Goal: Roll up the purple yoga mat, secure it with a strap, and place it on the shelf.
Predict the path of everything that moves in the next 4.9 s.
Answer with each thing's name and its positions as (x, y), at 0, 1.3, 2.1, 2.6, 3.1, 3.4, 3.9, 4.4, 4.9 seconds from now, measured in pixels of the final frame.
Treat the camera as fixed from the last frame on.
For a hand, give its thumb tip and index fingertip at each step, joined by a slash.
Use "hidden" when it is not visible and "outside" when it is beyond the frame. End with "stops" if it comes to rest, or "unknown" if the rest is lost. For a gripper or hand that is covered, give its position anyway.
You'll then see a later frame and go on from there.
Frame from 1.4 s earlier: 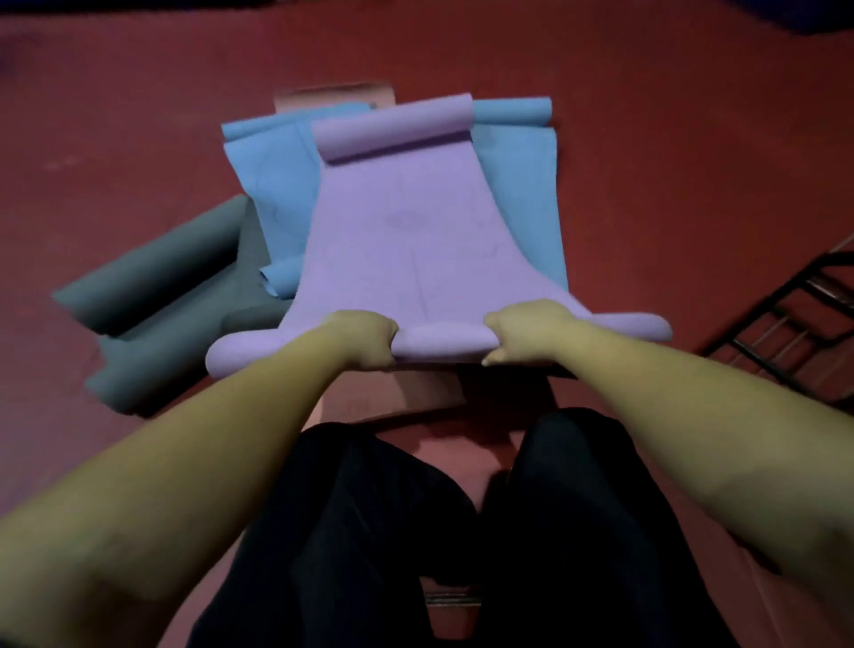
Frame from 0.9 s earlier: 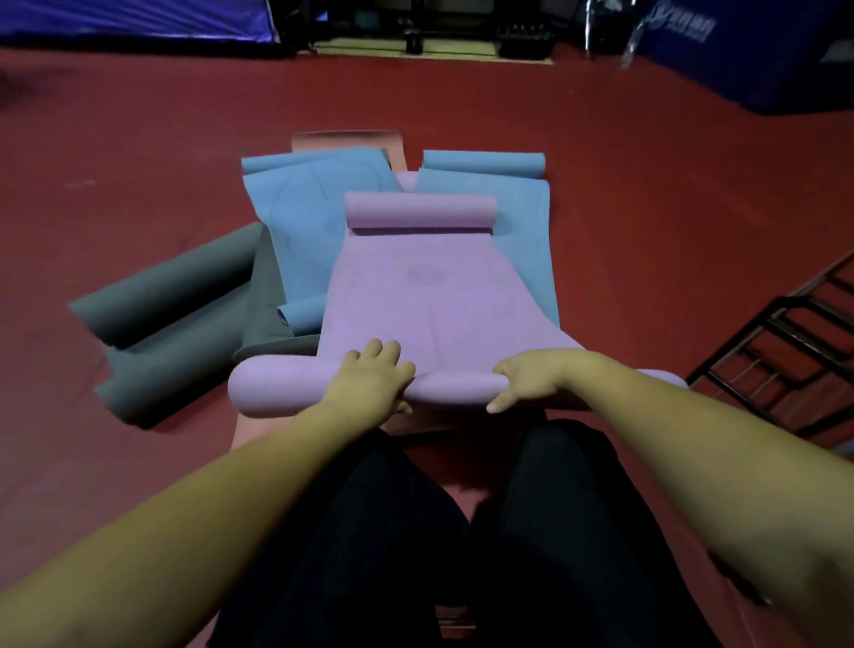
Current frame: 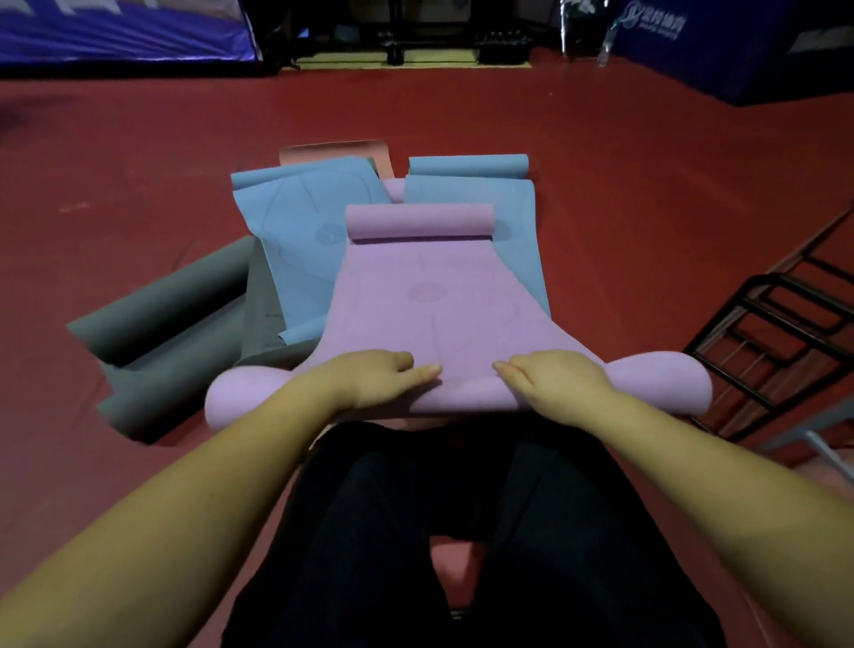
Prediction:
purple yoga mat: (434, 327) (438, 360) (444, 355) (439, 350) (441, 354) (438, 350) (435, 348) (440, 345) (443, 373)
left hand: (435, 365)/(408, 384) (396, 411)/(382, 425) (413, 402)/(387, 418) (354, 390)/(327, 414) (337, 409)/(336, 415) (348, 396)/(334, 415) (373, 402)/(342, 435) (374, 369)/(343, 392) (366, 404)/(352, 419)
right hand: (497, 365)/(518, 379) (522, 402)/(538, 417) (526, 408)/(555, 429) (527, 399)/(551, 420) (526, 391)/(544, 408) (519, 388)/(526, 392) (521, 379)/(538, 398) (538, 369)/(552, 385) (531, 398)/(538, 410)

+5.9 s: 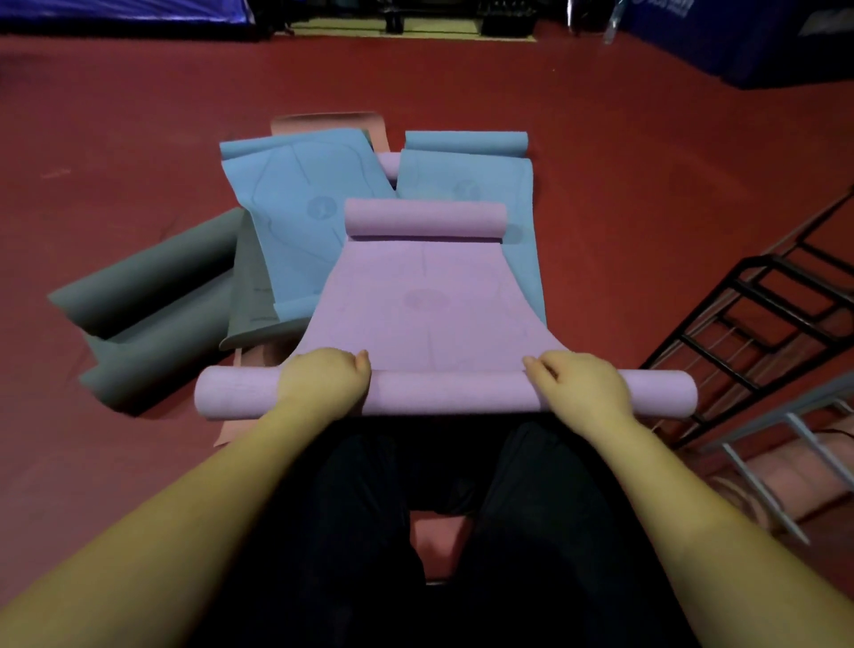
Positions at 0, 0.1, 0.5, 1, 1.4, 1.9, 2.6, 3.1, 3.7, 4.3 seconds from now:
purple yoga mat: (434, 329) (436, 330) (434, 346) (432, 336) (429, 331) (431, 332) (436, 344) (436, 338) (443, 367) (443, 356)
left hand: (360, 350)/(344, 376) (361, 345)/(345, 371) (353, 369)/(341, 387) (373, 360)/(347, 391) (377, 353)/(352, 381) (371, 343)/(350, 361) (385, 381)/(353, 395) (387, 343)/(364, 374) (386, 368)/(357, 379) (385, 382)/(356, 401)
right hand: (528, 359)/(550, 382) (525, 370)/(549, 389) (529, 369)/(541, 384) (525, 366)/(535, 372) (521, 327)/(537, 359) (515, 348)/(536, 363) (504, 367)/(520, 374) (507, 362)/(533, 374) (515, 373)/(541, 388) (506, 360)/(526, 368)

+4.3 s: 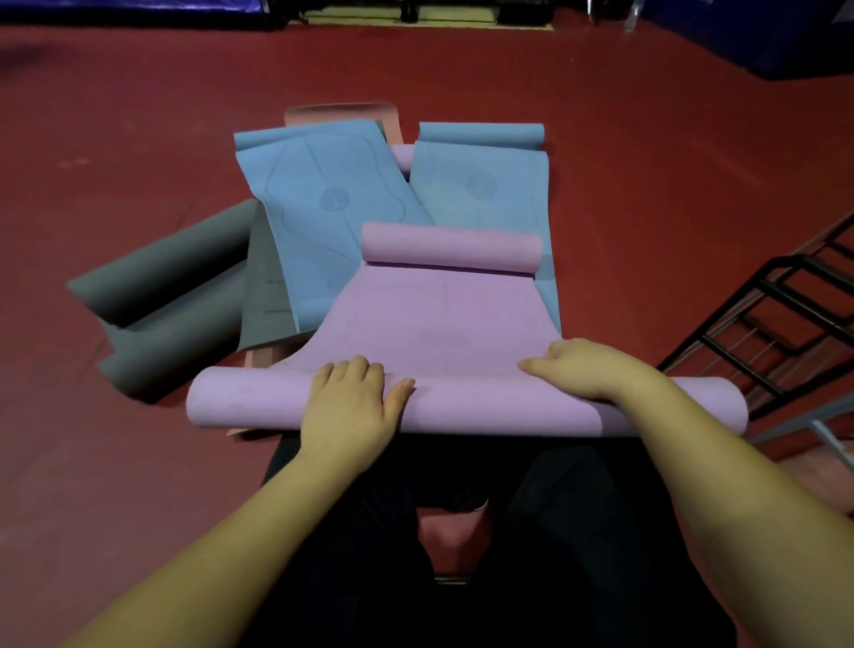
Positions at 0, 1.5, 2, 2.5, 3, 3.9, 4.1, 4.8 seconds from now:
purple yoga mat: (458, 354) (461, 355) (457, 348) (458, 346) (462, 379) (462, 352) (463, 355) (465, 372)
left hand: (399, 379)/(369, 397) (397, 379)/(370, 388) (411, 331)/(383, 356) (412, 329)/(379, 343) (407, 350)/(379, 364) (410, 413)/(413, 351) (412, 413)/(419, 352) (419, 404)/(410, 350)
right hand: (522, 359)/(542, 367) (514, 356)/(531, 358) (507, 370)/(532, 377) (510, 346)/(534, 355) (518, 367)/(544, 383) (494, 352)/(530, 362) (500, 346)/(534, 360) (495, 348)/(517, 353)

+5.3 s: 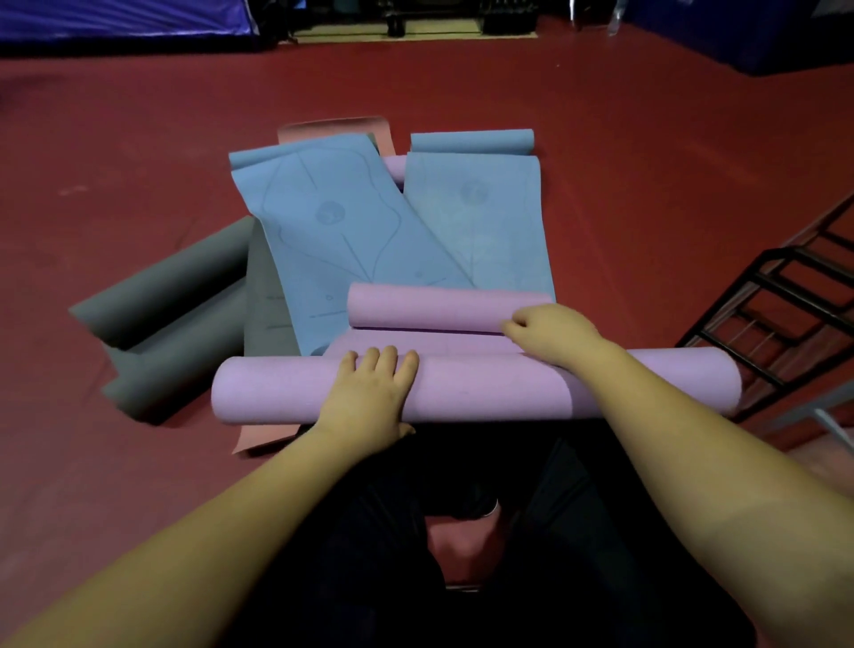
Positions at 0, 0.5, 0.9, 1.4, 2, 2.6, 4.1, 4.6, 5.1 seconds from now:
purple yoga mat: (467, 367) (465, 363) (465, 396) (463, 378) (460, 367) (463, 373) (460, 374) (461, 369) (466, 382)
left hand: (406, 442)/(402, 359) (413, 423)/(409, 365) (408, 453)/(409, 391) (424, 424)/(395, 377) (417, 420)/(408, 348) (415, 429)/(404, 364) (412, 420)/(405, 347) (405, 431)/(411, 337) (402, 437)/(411, 355)
right hand: (501, 325)/(518, 343) (495, 348)/(526, 355) (511, 361)/(539, 378) (494, 352)/(509, 356) (508, 348)/(530, 357) (513, 347)/(539, 351) (490, 350)/(520, 352) (488, 342)/(520, 345) (499, 342)/(530, 357)

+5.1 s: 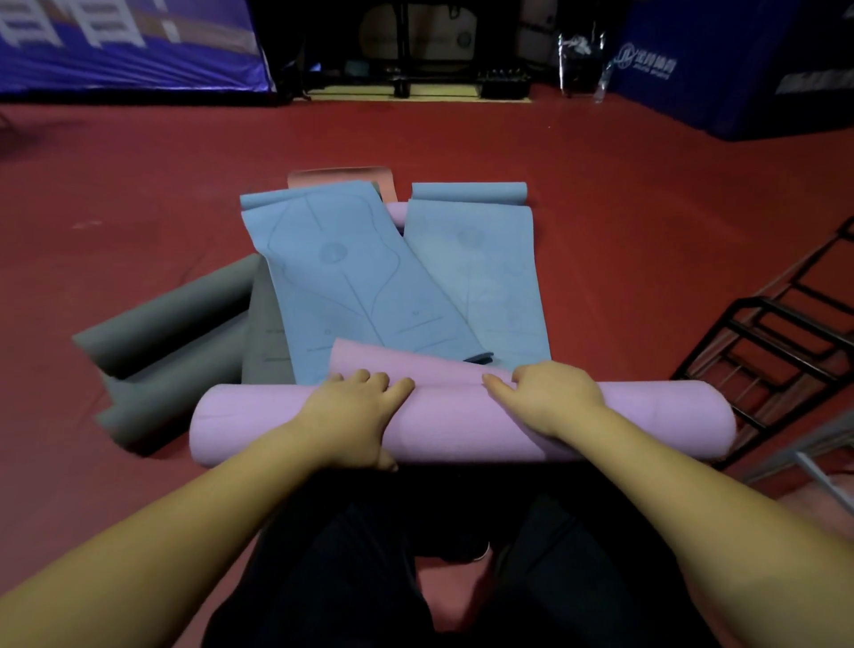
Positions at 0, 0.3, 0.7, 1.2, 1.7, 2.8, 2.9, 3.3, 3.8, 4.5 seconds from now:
purple yoga mat: (458, 414) (461, 447) (461, 438) (462, 426) (459, 410) (459, 426) (462, 441) (454, 430) (450, 417) (455, 412)
left hand: (395, 466)/(405, 388) (389, 514)/(406, 427) (405, 462)/(414, 392) (407, 471)/(408, 382) (414, 435)/(418, 377) (409, 477)/(413, 380) (404, 494)/(411, 397) (399, 456)/(414, 403) (420, 410)/(409, 381) (400, 455)/(401, 364)
right hand: (489, 377)/(518, 392) (491, 402)/(520, 422) (484, 390)/(501, 401) (477, 363)/(496, 391) (472, 370)/(502, 384) (487, 364)/(503, 368) (481, 380)/(500, 385) (476, 355)/(503, 376) (461, 371)/(497, 386) (461, 359)/(482, 363)

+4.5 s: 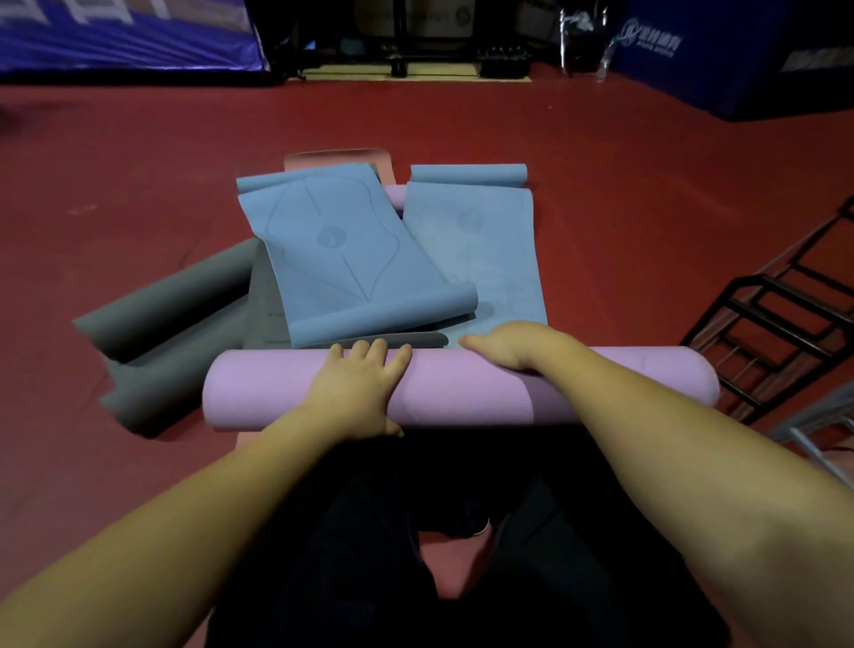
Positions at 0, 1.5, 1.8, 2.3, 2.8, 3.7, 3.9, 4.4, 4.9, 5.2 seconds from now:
purple yoga mat: (458, 387) (459, 393) (461, 391) (469, 393) (463, 420) (452, 397) (459, 390) (471, 386) (466, 405) (454, 394)
left hand: (404, 429)/(404, 341) (407, 394)/(398, 360) (383, 474)/(391, 370) (380, 448)/(396, 362) (383, 489)/(392, 394) (392, 414)/(396, 354) (395, 438)/(383, 374) (393, 450)/(402, 363) (393, 496)/(396, 389) (402, 452)/(405, 354)
right hand: (463, 335)/(484, 341) (450, 342)/(481, 360) (449, 338)/(476, 347) (444, 336)/(467, 338) (456, 366)/(480, 363) (444, 341)/(475, 361) (436, 336)/(460, 342) (451, 338)/(463, 347) (452, 368)/(456, 382) (451, 332)/(470, 357)

